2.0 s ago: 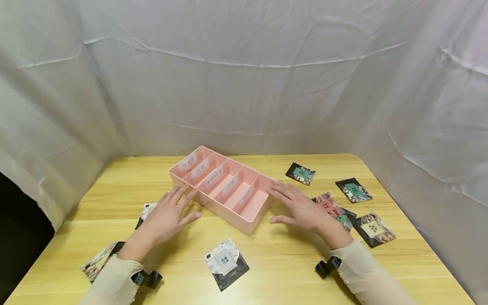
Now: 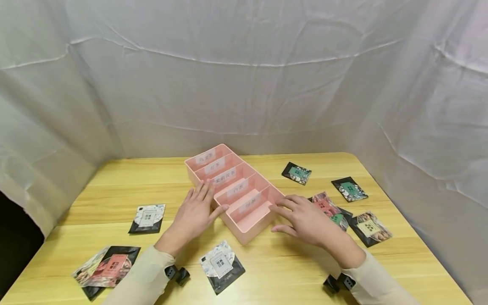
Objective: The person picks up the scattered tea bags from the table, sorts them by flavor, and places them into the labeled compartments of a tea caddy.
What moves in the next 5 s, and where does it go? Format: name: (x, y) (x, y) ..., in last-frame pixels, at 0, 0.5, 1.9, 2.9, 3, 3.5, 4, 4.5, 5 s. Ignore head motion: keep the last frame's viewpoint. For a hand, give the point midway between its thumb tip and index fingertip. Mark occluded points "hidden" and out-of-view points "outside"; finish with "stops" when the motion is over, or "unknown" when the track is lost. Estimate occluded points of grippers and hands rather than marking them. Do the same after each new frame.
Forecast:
pink divided tea caddy: (231, 189) (236, 191) (241, 195) (248, 198) stops
left hand: (221, 193) (225, 196) (232, 204) (242, 226) (241, 228) unknown
right hand: (271, 218) (274, 222) (271, 218) (278, 228) (278, 231) (276, 231) (278, 221) (276, 215) (273, 210)

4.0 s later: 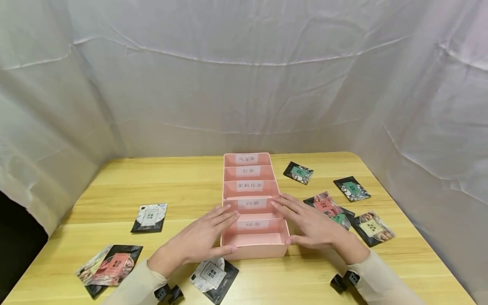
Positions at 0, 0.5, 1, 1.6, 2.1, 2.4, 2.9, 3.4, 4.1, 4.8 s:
white and black tea bag: (213, 279) (213, 279) (213, 279) (213, 279) (213, 279) (213, 279) (204, 277) (203, 273) (198, 267) (193, 251)
left hand: (239, 230) (234, 231) (216, 231) (212, 250) (215, 260) (216, 260) (215, 263) (212, 262) (210, 256) (206, 241)
right hand: (280, 221) (278, 214) (275, 210) (280, 211) stops

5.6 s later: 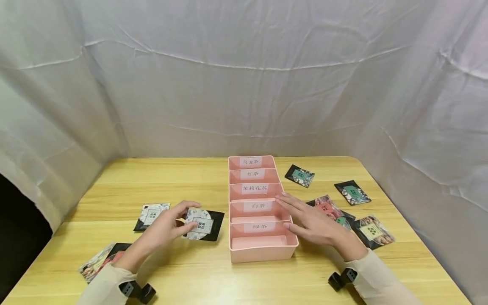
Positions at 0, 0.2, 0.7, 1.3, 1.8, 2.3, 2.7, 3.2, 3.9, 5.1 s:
white and black tea bag: (203, 225) (204, 219) (205, 199) (219, 186) (237, 185) (248, 191) (251, 195) (253, 203) (256, 210) (258, 215)
left hand: (201, 215) (202, 210) (202, 191) (216, 177) (234, 175) (250, 180) (256, 184) (260, 189) (266, 198) (270, 212)

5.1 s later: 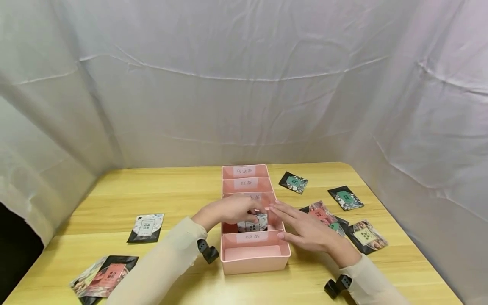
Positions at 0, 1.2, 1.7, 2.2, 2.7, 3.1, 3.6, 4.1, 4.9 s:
left hand: (263, 219) (258, 219) (253, 213) (237, 208) (214, 204) (199, 205) (180, 209) (168, 214) (157, 220)

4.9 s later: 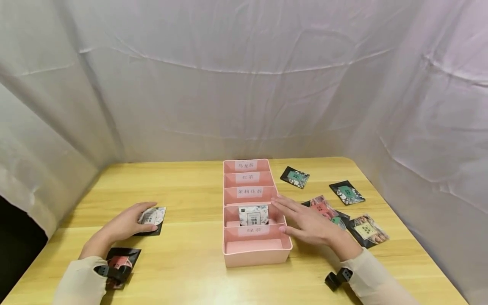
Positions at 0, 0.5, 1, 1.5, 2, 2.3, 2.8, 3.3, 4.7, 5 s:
white and black tea bag: (150, 220) (151, 222) (151, 220) (151, 218) (156, 214) (158, 213) (161, 212) (164, 209) (211, 192) (220, 192)
left hand: (159, 214) (157, 219) (157, 217) (157, 212) (156, 207) (157, 204) (158, 203) (162, 200) (209, 185) (217, 186)

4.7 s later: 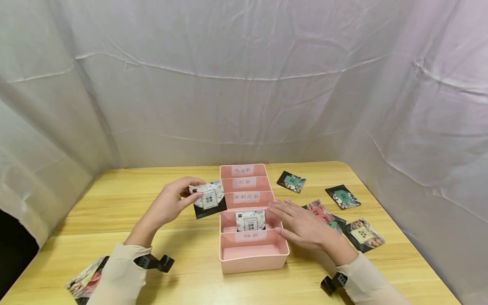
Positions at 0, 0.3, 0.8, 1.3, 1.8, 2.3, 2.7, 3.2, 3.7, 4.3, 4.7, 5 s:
white and black tea bag: (208, 199) (217, 199) (224, 200) (229, 202) (237, 208) (244, 218) (247, 220) (246, 222) stops
left hand: (205, 190) (214, 191) (222, 190) (226, 193) (235, 199) (246, 209) (249, 213) (247, 215) (243, 216) (237, 207) (225, 210) (215, 214)

